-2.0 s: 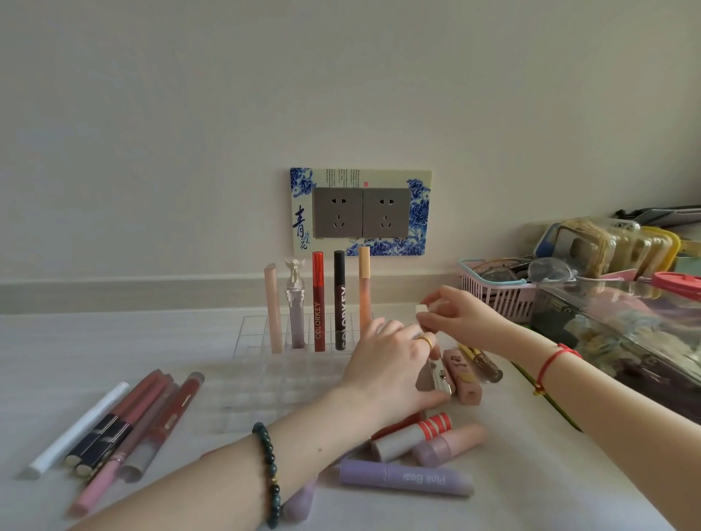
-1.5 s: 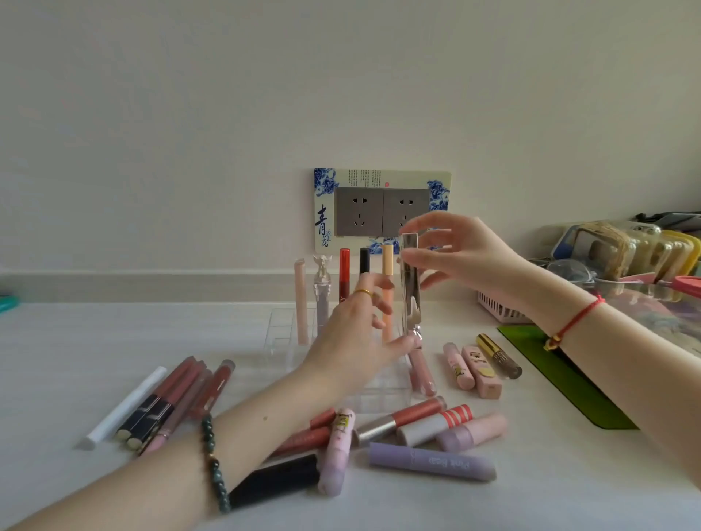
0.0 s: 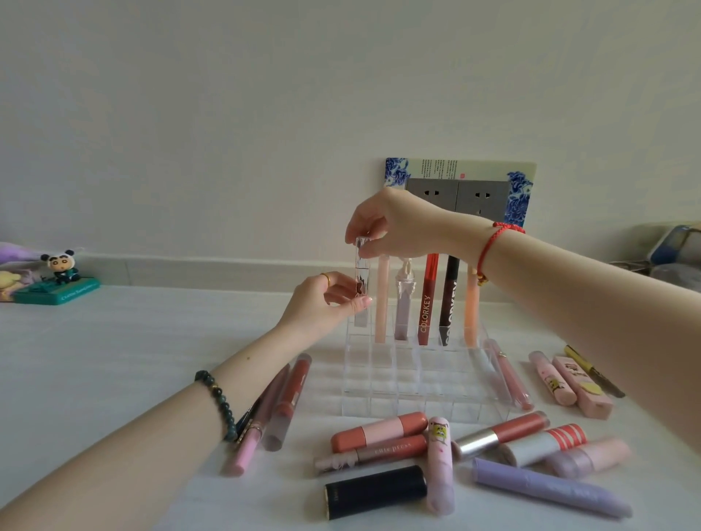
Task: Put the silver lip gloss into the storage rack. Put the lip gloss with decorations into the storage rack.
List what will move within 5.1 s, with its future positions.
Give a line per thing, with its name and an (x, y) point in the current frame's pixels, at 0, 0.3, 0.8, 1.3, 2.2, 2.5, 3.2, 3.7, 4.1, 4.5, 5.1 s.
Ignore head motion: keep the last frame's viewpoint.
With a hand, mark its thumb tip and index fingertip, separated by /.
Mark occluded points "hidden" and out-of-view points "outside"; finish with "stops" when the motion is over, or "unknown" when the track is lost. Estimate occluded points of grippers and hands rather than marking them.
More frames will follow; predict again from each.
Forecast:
pink lip gloss with gold decoration: (259, 422) (259, 422) (259, 422) (259, 422) (259, 422) (259, 422) (259, 422) (261, 396) (269, 359) (318, 313) (479, 258)
left hand: (373, 297)/(362, 289) (370, 306)/(363, 296) (369, 306)/(363, 295) (368, 303)/(362, 291) (305, 282)/(313, 278) (273, 312)/(284, 309) (260, 328)/(296, 353) (248, 305)/(290, 333) (261, 345)/(286, 329) (314, 348)/(316, 343) (478, 310)/(472, 306)
right hand: (361, 252)/(345, 243) (357, 264)/(344, 255) (350, 261)/(344, 252) (349, 262)/(343, 251) (346, 223)/(343, 203) (308, 309)/(297, 271) (227, 472)/(227, 457) (241, 442)/(244, 438) (265, 382)/(259, 370) (333, 287)/(321, 290) (476, 252)/(475, 221)

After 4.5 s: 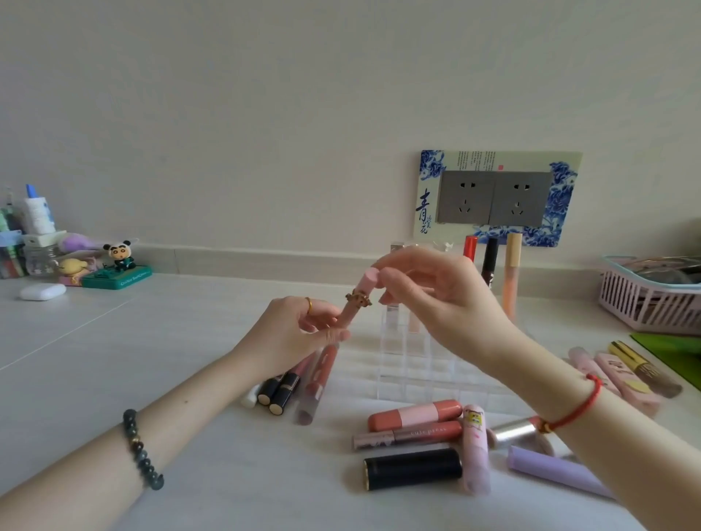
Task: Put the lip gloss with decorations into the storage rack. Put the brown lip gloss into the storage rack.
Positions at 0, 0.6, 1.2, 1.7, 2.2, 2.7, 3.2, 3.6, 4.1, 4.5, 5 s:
pink lip gloss with gold decoration: (357, 300) (521, 249) (523, 290) (521, 301) stops
brown lip gloss with frosted cap: (318, 383) (318, 383) (318, 383) (318, 383) (318, 383) (318, 383) (318, 383) (318, 383) (291, 392) (297, 382) (344, 328)
left hand: (352, 333)/(355, 329) (518, 301)/(511, 297) (523, 303)/(521, 296) (521, 305)/(524, 298) (525, 310)/(525, 298) (510, 308)/(503, 288) (335, 285)/(338, 272) (288, 318)/(299, 310) (314, 323)/(333, 324) (322, 329)/(342, 335) (345, 277)/(352, 327)
right hand: (375, 273)/(364, 277) (518, 242)/(517, 211) (520, 283)/(528, 251) (515, 303)/(518, 268) (516, 306)/(517, 271) (538, 281)/(546, 232) (423, 305)/(419, 250) (318, 387)/(293, 348) (301, 408)/(283, 400) (301, 394)/(293, 391) (353, 305)/(341, 296)

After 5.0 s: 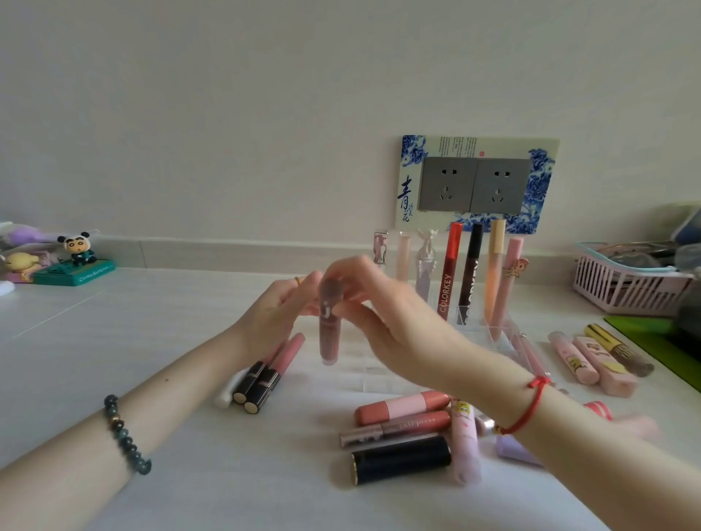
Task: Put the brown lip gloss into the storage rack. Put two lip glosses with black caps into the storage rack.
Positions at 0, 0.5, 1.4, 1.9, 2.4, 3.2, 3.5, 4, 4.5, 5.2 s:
brown lip gloss with frosted cap: (330, 321) (442, 272) (484, 272) (481, 287) (483, 295) stops
rose lip gloss with black cap: (274, 373) (274, 373) (274, 373) (274, 373) (274, 373) (274, 373) (274, 373) (274, 373) (265, 386) (291, 360)
left hand: (328, 266)/(336, 319) (445, 299)/(457, 281) (490, 284)/(493, 269) (488, 303)/(487, 287) (489, 304)/(488, 287) (471, 289)/(464, 264) (397, 258)/(394, 242) (266, 294)/(268, 278) (266, 308)/(280, 307) (272, 292)/(303, 318)
right hand: (337, 296)/(324, 286) (456, 243)/(454, 226) (495, 224)/(484, 213) (490, 246)/(479, 235) (486, 254)/(471, 240) (492, 245)/(473, 225) (459, 235)/(441, 214) (314, 312)/(291, 279) (259, 411)/(246, 376) (284, 393)/(282, 374)

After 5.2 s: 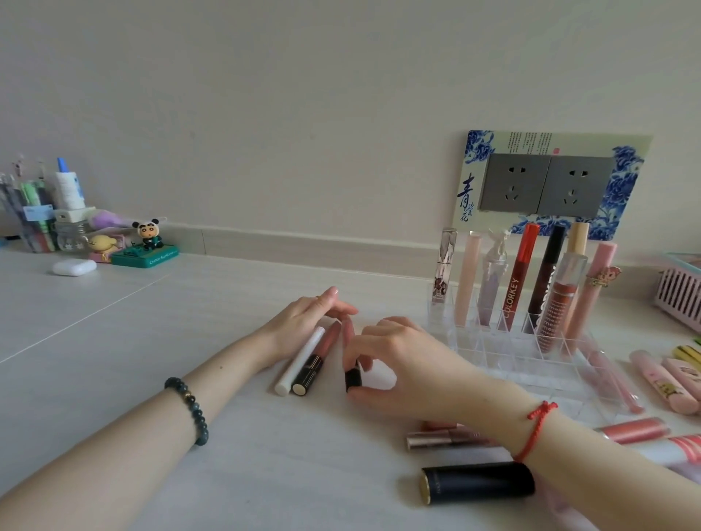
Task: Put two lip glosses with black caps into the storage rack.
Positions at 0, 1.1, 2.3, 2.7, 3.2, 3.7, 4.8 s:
rose lip gloss with black cap: (350, 355) (499, 245) (533, 294) (534, 304) (536, 304) (532, 308) (532, 308)
left hand: (333, 286)/(361, 314) (485, 292)/(481, 291) (533, 315)/(516, 310) (535, 318)/(516, 310) (537, 317)/(517, 301) (515, 299)/(506, 271) (311, 293)/(339, 308)
right hand: (346, 388)/(344, 368) (517, 209)/(499, 186) (537, 258)/(516, 241) (539, 270)/(515, 253) (538, 271)/(514, 254) (541, 253)/(517, 222) (307, 399)/(324, 321)

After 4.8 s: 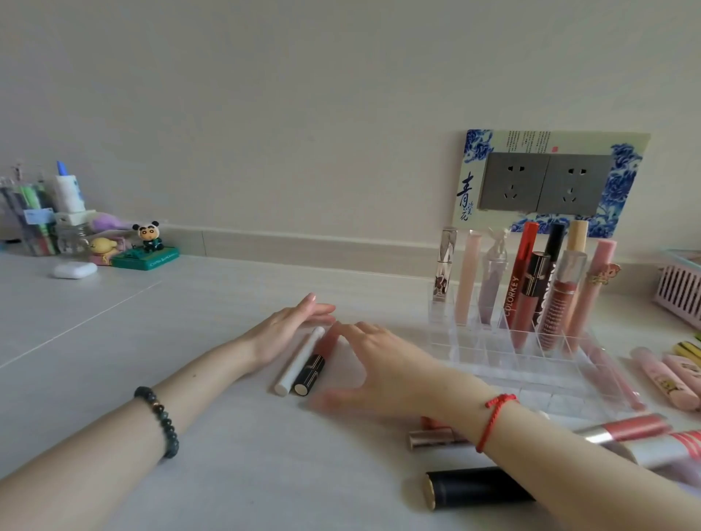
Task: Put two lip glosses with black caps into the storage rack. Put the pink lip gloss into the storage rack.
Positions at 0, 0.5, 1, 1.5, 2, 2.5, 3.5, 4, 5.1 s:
rose lip gloss with black cap: (317, 360) (317, 360) (335, 324) (429, 254) (514, 257) (518, 274) (509, 297) (508, 298) (531, 305)
left hand: (312, 294)/(339, 308) (303, 288)/(340, 309) (313, 323)/(335, 294) (408, 287)/(413, 292) (514, 279)/(509, 278) (520, 296)/(519, 291) (505, 310)/(510, 303) (506, 309)/(514, 305) (559, 308)/(547, 311)
right hand: (310, 399)/(325, 322) (297, 390)/(334, 348) (336, 335)/(335, 292) (451, 206)/(440, 198) (515, 212)/(502, 186) (512, 237)/(503, 216) (501, 263)/(494, 244) (504, 262)/(495, 244) (659, 244)/(646, 228)

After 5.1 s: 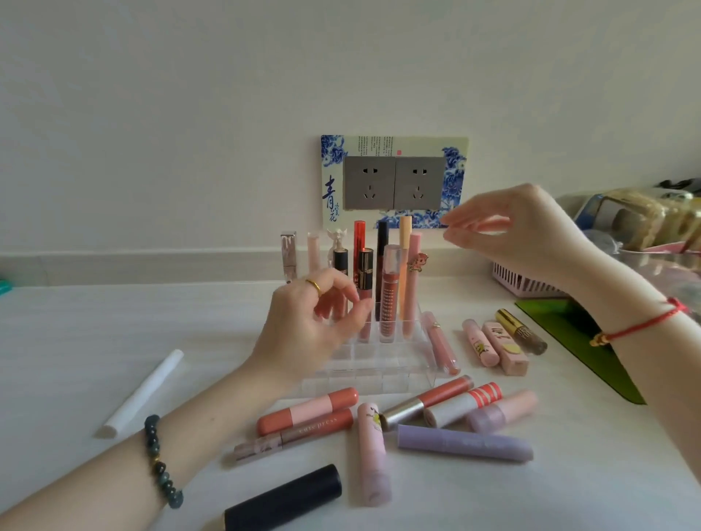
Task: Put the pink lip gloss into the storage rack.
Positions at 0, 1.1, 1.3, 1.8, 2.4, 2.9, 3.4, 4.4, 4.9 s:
frosted pink lip gloss: (441, 343) (450, 333) (456, 307) (383, 220) (301, 251) (311, 275) (313, 287) (313, 291) (315, 294)
left hand: (371, 299)/(358, 303) (429, 357)/(431, 348) (407, 345)/(414, 334) (376, 288)/(374, 269) (313, 276)/(312, 271) (325, 294)/(317, 287) (324, 306)/(322, 299) (322, 303)/(323, 291) (319, 298)/(316, 287)
right hand: (442, 234)/(433, 222) (422, 298)/(446, 318) (436, 272)/(458, 298) (377, 186)/(378, 192) (301, 215)/(302, 204) (305, 239)/(306, 238) (307, 249)/(307, 243) (303, 247)/(305, 242) (337, 206)/(333, 202)

